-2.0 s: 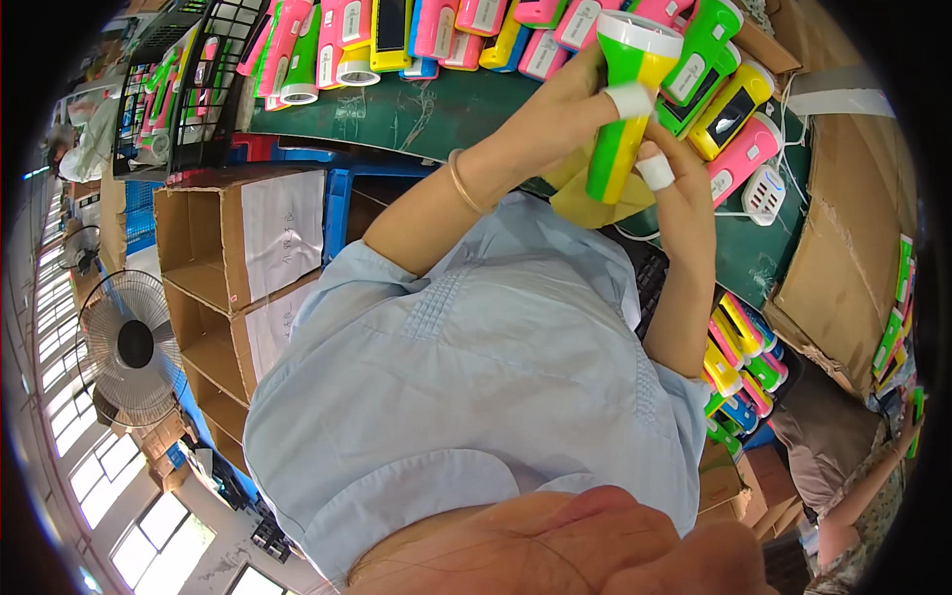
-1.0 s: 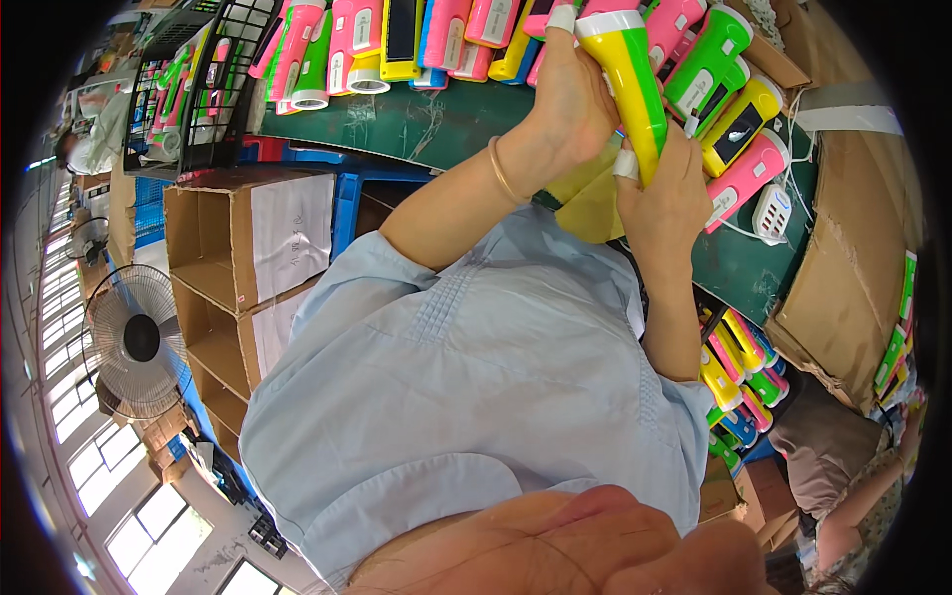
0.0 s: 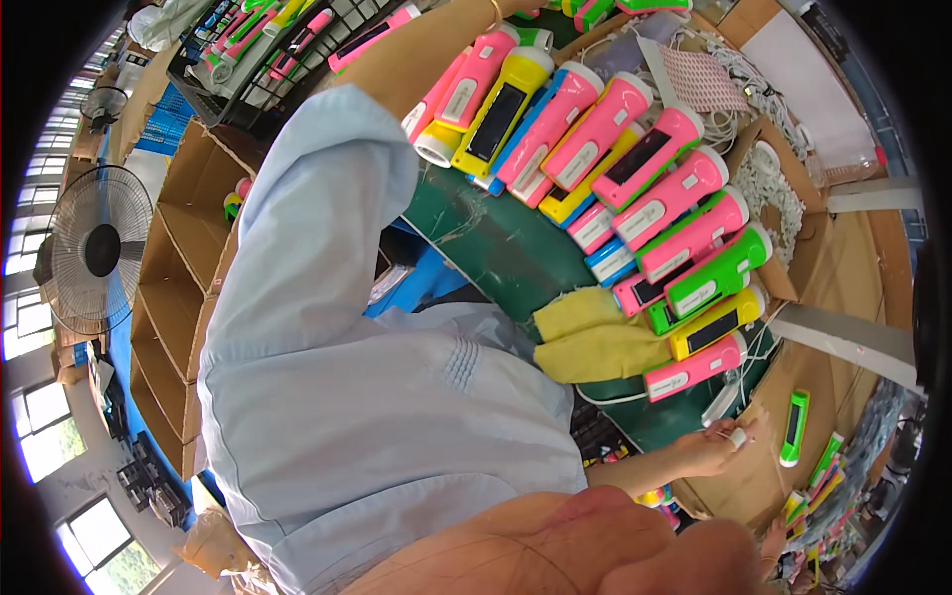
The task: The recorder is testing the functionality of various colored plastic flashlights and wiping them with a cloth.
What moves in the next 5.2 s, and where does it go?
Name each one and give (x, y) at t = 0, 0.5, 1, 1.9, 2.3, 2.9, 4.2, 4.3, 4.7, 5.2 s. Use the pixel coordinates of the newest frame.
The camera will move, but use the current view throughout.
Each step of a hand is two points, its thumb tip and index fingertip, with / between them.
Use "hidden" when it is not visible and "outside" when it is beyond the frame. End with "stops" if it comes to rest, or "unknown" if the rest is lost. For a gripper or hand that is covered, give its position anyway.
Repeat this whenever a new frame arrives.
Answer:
yellow and green flashlight: (796, 427) (796, 427) (796, 427) (796, 427) (796, 427) (744, 466) hidden hidden hidden hidden
pink and green flashlight: hidden outside (602, 311) (659, 226) (671, 266) (698, 311) (586, 278) (602, 279) (615, 282) (601, 258)
white charging cable: (613, 400) (604, 400) (627, 399) (599, 398) (664, 417) (635, 408) (633, 410) (650, 425) (593, 408) (650, 401)
left hand: (528, 13)/(526, 6) outside (609, 345)/(627, 290) (690, 243)/(693, 209) (706, 297)/(711, 266) (736, 469)/(764, 478) (625, 284)/(635, 278) (630, 261)/(644, 281) (655, 251)/(663, 261) (601, 183)/(664, 225)
right hand: (741, 432)/(754, 420) (663, 327)/(661, 309) (576, 336)/(603, 310) (665, 363)/(669, 337) (612, 333)/(652, 296) (620, 349)/(654, 324) (547, 359)/(570, 331) (608, 359)/(628, 326) (633, 355)/(639, 333) (554, 408)/(552, 396)

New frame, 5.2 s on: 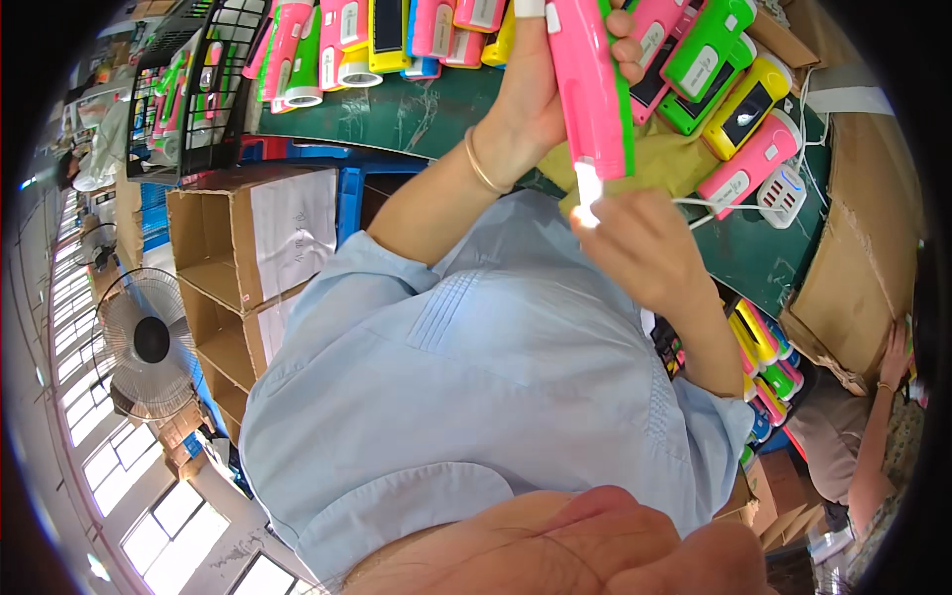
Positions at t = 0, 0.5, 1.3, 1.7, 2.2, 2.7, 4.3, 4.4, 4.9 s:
pink and green flashlight: (591, 77) (591, 98) (621, 114) (625, 102) hidden hidden hidden hidden hidden
pink and green flashlight: hidden hidden hidden hidden hidden hidden (606, 143) (612, 131) (637, 76)
white charging cable: (711, 207) (721, 218) (658, 242) (651, 240) (672, 238) (674, 238) (721, 235) (727, 230) (659, 242)
left hand: outside (563, 20)/(628, 49) (655, 146)/(633, 50) (657, 143)/(620, 66) (179, 48)/(184, 45) outside (635, 105)/(650, 107) (638, 93)/(653, 100) (660, 56)/(665, 22)
right hand: (598, 249)/(586, 229) (627, 147)/(635, 119) (692, 146)/(677, 156) (658, 123)/(666, 140) (792, 193)/(774, 181) (734, 177)/(742, 140) (652, 183)/(657, 163) (652, 182)/(656, 162) (691, 174)/(683, 162)

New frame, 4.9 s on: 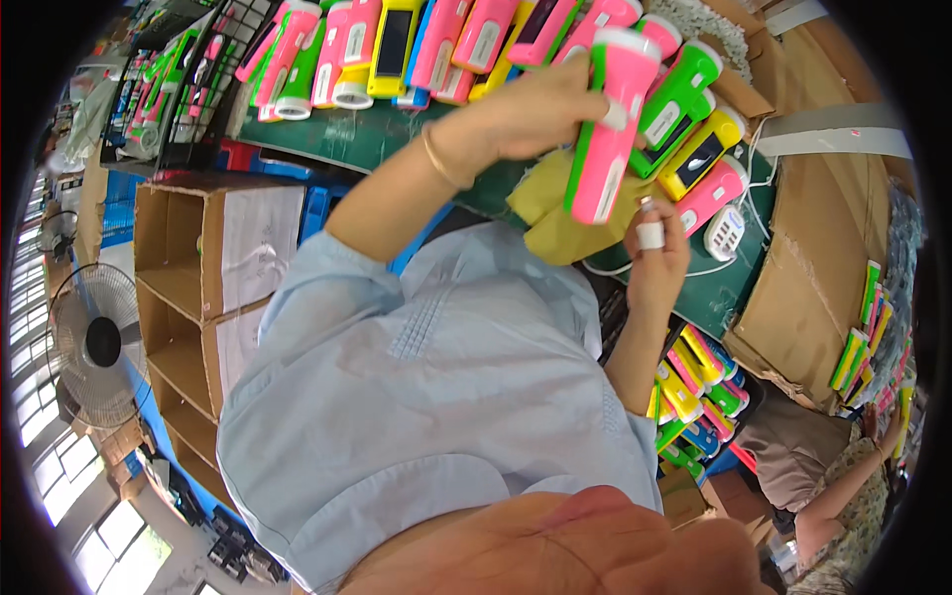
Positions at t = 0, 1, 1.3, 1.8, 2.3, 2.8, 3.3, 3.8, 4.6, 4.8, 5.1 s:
pink and green flashlight: (610, 126) (557, 112) (555, 134) (579, 90) (596, 155) (595, 149) (596, 135) (593, 130) (576, 155) (646, 158) (812, 259)
white charging cable: (613, 272) (655, 237) (674, 246) (610, 271) (615, 269) (601, 269) (604, 269) (650, 254) (601, 271) (608, 269) (628, 277)
left hand: (633, 111)/(641, 81) (506, 24)/(596, 45) (489, 62)/(609, 79) (573, 34)/(597, 45) (615, 176)/(613, 89) (615, 184)/(594, 114) (616, 112)/(612, 83) (558, 38)/(614, 68) (548, 44)/(609, 85) (619, 46)/(647, 75) outside
right hand: (645, 213)/(639, 203) (539, 255)/(536, 236) (533, 216)/(581, 180) (634, 184)/(613, 180) (661, 200)/(643, 201) (619, 158)/(628, 177) (613, 167)/(601, 141) (583, 141)/(612, 130) (581, 173)/(567, 148) (681, 181)/(653, 155) (794, 267)/(795, 246)

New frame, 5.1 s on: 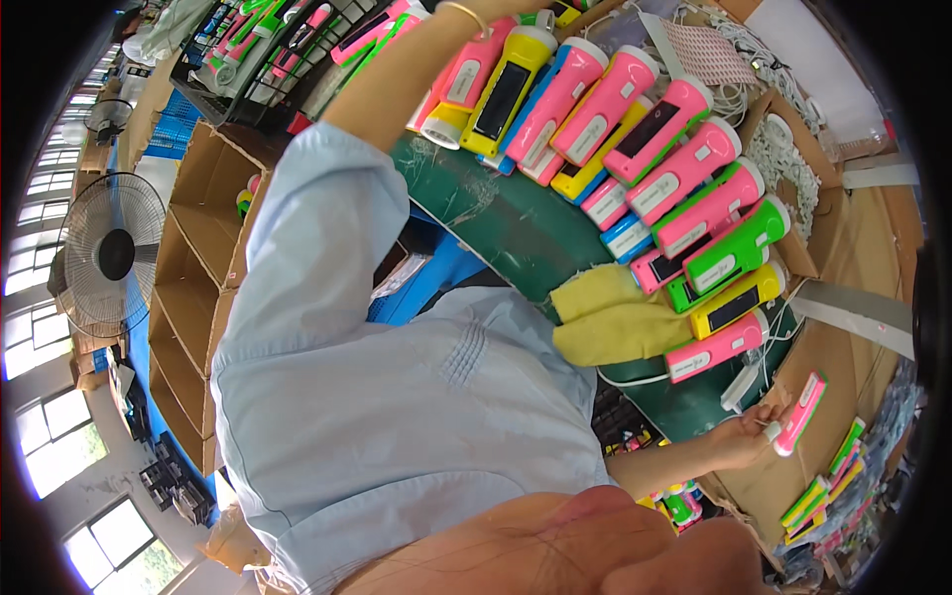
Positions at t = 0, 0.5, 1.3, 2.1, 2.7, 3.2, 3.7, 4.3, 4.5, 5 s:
pink and green flashlight: (800, 414) (854, 420) stops
pink and yellow flashlight: hidden hidden (670, 296) (669, 269) (653, 322) (614, 349) (615, 310) (670, 278) (671, 207) (679, 253)
white charging cable: (632, 382) (633, 383) (687, 383) (681, 402) (634, 393) (634, 395) (633, 387) (619, 381) (627, 384) (623, 392)
left hand: outside outside (632, 296)/(679, 256) (705, 247)/(706, 262) (658, 350)/(666, 300) (635, 382)/(641, 359) (654, 329)/(658, 305) (696, 267)/(707, 254) (744, 206)/(730, 146) (710, 197)/(732, 220)
right hand: (778, 424)/(788, 404) (729, 344)/(728, 329) (630, 320)/(643, 300) (634, 345)/(631, 328) (713, 286)/(709, 275) (695, 321)/(676, 294) (691, 271)/(700, 257) (670, 342)/(670, 317) (693, 340)/(698, 318) (690, 295)/(701, 284)

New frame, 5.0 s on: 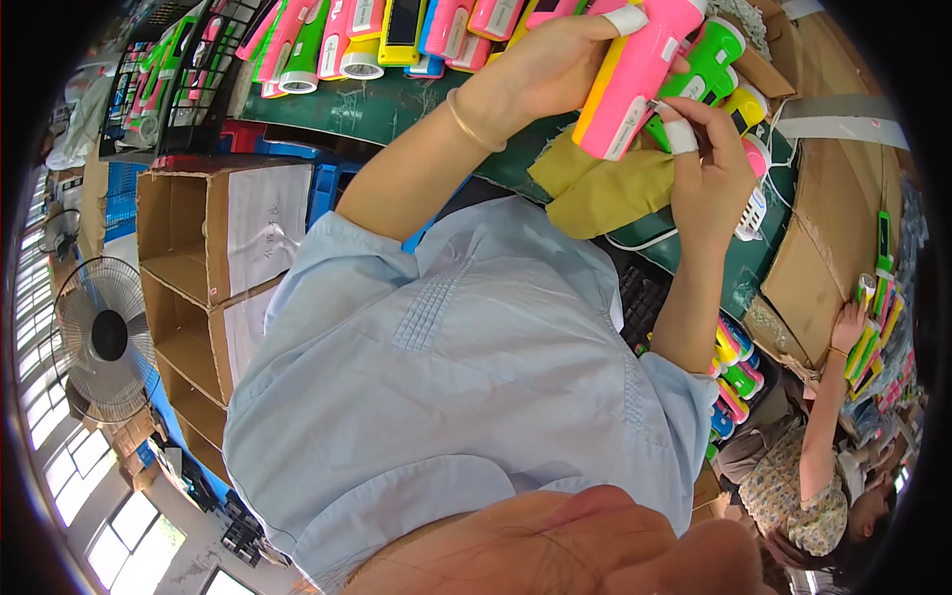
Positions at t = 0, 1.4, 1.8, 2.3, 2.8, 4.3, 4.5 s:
pink and yellow flashlight: (634, 77) (591, 82) (620, 97) (614, 121) (583, 73) (836, 266) (849, 264)
left hand: (636, 9)/(673, 29) (602, 31)/(639, 57) (652, 113)/(645, 38) (640, 150)/(625, 88) (625, 27)/(619, 21) outside outside
right hand: (667, 119)/(673, 102) (683, 178)/(662, 172) (712, 181)/(685, 180) (659, 137)/(652, 143) (736, 195)/(741, 151) (831, 250)/(829, 224) (748, 159)/(678, 123)

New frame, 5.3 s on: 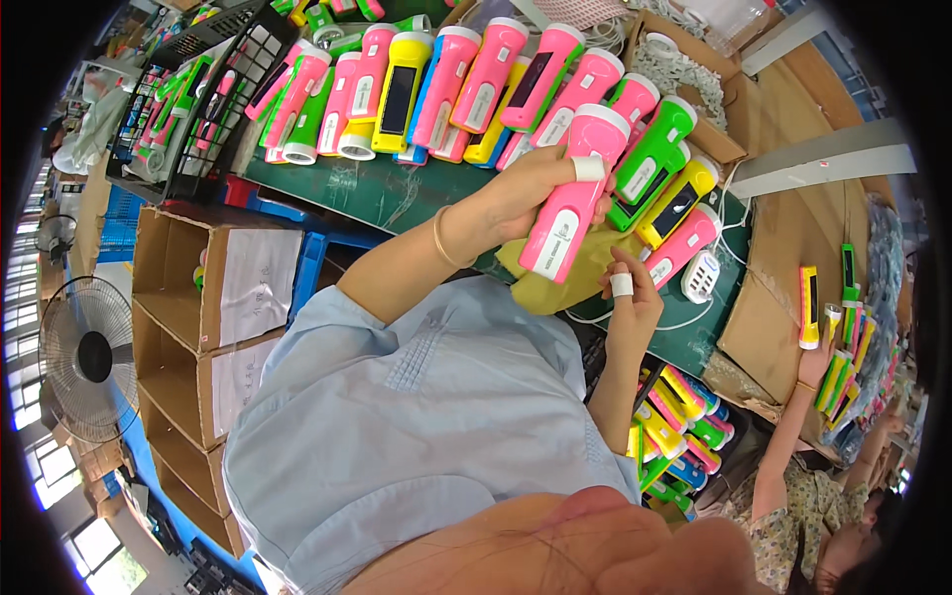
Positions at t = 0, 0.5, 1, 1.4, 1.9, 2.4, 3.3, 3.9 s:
pink and green flashlight: (574, 195) (590, 196) (568, 261) (567, 277) (565, 259) (546, 276) (543, 242) (555, 149)
left hand: (599, 163)/(610, 170) (619, 155)/(627, 171) (606, 276)/(598, 248) (604, 291)/(604, 261) (583, 278)/(581, 246) (574, 287)/(569, 251) (583, 214)/(591, 215) (617, 93)/(579, 57)
right hand: (619, 266)/(612, 253) (635, 257)/(617, 250) (614, 196)/(605, 194) (607, 221)/(599, 214) (598, 209)/(598, 211) (588, 220)/(584, 217) (610, 256)/(594, 250) (641, 241)/(636, 224)

